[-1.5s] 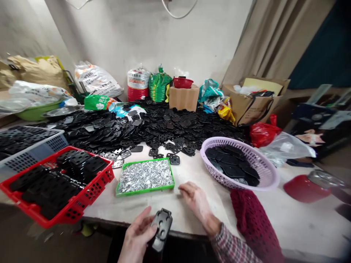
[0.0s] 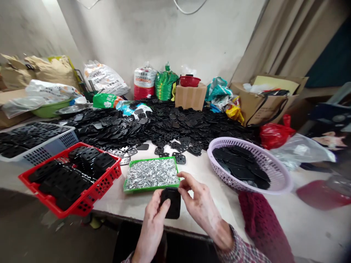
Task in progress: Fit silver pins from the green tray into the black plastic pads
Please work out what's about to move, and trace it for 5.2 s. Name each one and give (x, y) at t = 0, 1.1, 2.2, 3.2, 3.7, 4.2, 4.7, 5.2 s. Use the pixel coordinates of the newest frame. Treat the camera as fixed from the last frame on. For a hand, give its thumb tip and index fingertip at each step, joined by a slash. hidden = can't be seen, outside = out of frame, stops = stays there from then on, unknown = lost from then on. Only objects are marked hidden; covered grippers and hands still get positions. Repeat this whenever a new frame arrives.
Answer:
black plastic pad with perforated plate: (171, 203) hidden (147, 194) (155, 190) (154, 192) (155, 202) (127, 202) (77, 171)
right hand: (181, 187)/(176, 176) (159, 186)/(157, 187) (157, 181)/(153, 177) (168, 184)/(159, 169) (161, 187)/(159, 174) (160, 178)/(155, 179) (128, 186)/(129, 191) (86, 160)/(90, 160)

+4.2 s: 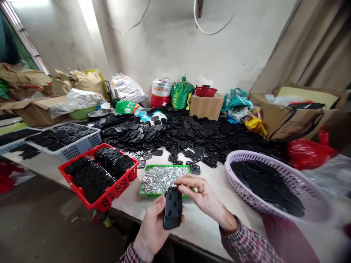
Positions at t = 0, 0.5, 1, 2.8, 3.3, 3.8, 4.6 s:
black plastic pad with perforated plate: (173, 209) (147, 204) (105, 168) (114, 163) hidden hidden hidden
black perforated plastic plate: (194, 168) (194, 168) (194, 168) (194, 168) (194, 168) (193, 174) (190, 191)
left hand: (165, 194)/(175, 195) (138, 189)/(154, 188) (88, 204)/(99, 196) unknown
right hand: (178, 185)/(174, 186) (149, 188)/(149, 194) (113, 159)/(115, 160) (123, 185)/(119, 185) (205, 176)/(201, 173) unknown

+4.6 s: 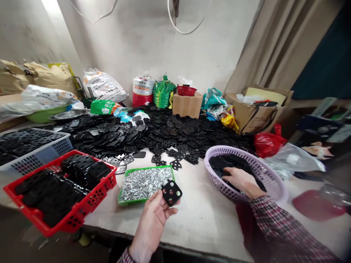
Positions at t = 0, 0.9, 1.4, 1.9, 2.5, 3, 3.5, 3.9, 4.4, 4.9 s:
black perforated plastic plate: (171, 193) (168, 200) (167, 197) (164, 196) (169, 203) (161, 205) (135, 208) (138, 208) (140, 211) (148, 207)
solid black plastic pad: hidden (222, 162) (174, 197) (165, 198) (170, 206) (162, 208) (135, 210) (137, 210) (139, 213) (148, 210)
silver pin: hidden hidden hidden hidden hidden hidden hidden hidden (161, 177) (161, 185)
left hand: (163, 190)/(168, 190) (171, 197)/(166, 193) (167, 190)/(167, 186) (161, 192)/(157, 182) (167, 197)/(166, 189) (157, 198)/(159, 195) (132, 203)/(132, 195) (133, 202)/(134, 192) (137, 202)/(135, 199) (143, 199)/(144, 192)
right hand: (226, 175)/(223, 172) (227, 162)/(225, 163) (187, 194)/(179, 199) (171, 196)/(171, 183) (174, 193)/(172, 193) (168, 194)/(166, 194) (154, 190)/(153, 192) (158, 187)/(156, 191) (162, 180)/(158, 181) (163, 181)/(163, 182)

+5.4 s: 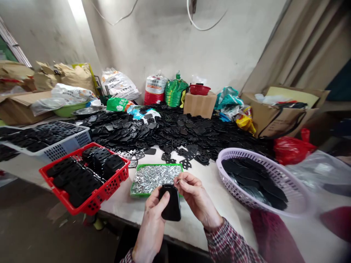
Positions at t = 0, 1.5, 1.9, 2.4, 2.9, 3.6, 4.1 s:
black perforated plastic plate: (170, 202) (164, 213) (146, 208) (153, 205) (158, 200) (160, 206) (159, 212)
solid black plastic pad: (171, 204) (165, 215) (146, 210) (154, 207) (160, 203) (161, 210) (160, 215)
left hand: (167, 191)/(167, 184) (153, 203)/(157, 192) (138, 197)/(145, 190) (150, 193)/(151, 186) (162, 193)/(156, 184) (162, 195)/(160, 187) (165, 197)/(164, 191)
right hand: (180, 181)/(179, 180) (168, 193)/(161, 187) (167, 187)/(166, 190) (164, 179)/(163, 182) (165, 189)/(161, 177) (165, 190)/(164, 190) (170, 196)/(158, 195)

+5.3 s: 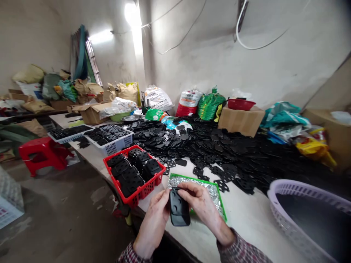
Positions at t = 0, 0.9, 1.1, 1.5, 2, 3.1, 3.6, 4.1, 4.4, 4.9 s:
black perforated plastic plate: (179, 205) (176, 206) (175, 213) (181, 220) (196, 226) (198, 226) (192, 243) (187, 232) (185, 230) (188, 225)
solid black plastic pad: (180, 209) (176, 208) (175, 214) (182, 222) (196, 228) (199, 230) (194, 246) (189, 235) (185, 233) (190, 227)
silver pin: hidden hidden hidden (194, 202) (203, 207) hidden hidden hidden hidden hidden
right hand: (179, 189)/(176, 186) (194, 201)/(192, 204) (197, 199)/(195, 205) (197, 202)/(192, 199) (207, 210)/(203, 203) (203, 222)/(199, 200) (196, 235)/(189, 213) (199, 200)/(199, 205) (203, 198)/(200, 201) (201, 212)/(197, 206)

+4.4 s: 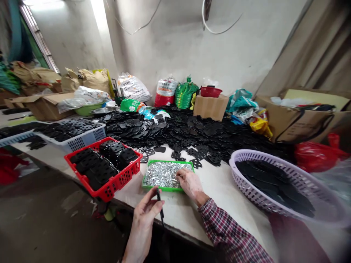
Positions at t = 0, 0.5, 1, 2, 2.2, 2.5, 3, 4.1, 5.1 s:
black perforated plastic plate: (160, 206) (164, 200) (164, 200) (166, 206) (164, 207) (156, 208) (135, 182) (117, 149) hidden
solid black plastic pad: (161, 208) (165, 202) (166, 203) (167, 209) (165, 210) (157, 210) (135, 184) (118, 150) hidden
left hand: (161, 199)/(158, 187) (169, 197)/(161, 182) (171, 198)/(162, 182) (175, 206)/(169, 185) (172, 207)/(169, 185) (161, 203)/(162, 182) (136, 177)/(141, 164) (113, 139)/(112, 139) unknown
right hand: (179, 176)/(177, 179) (174, 186)/(171, 182) (176, 192)/(167, 184) (175, 199)/(171, 200) (169, 196)/(167, 192) (157, 192)/(152, 179) (135, 172)/(132, 158) (169, 172)/(167, 162) (260, 184)/(254, 180)

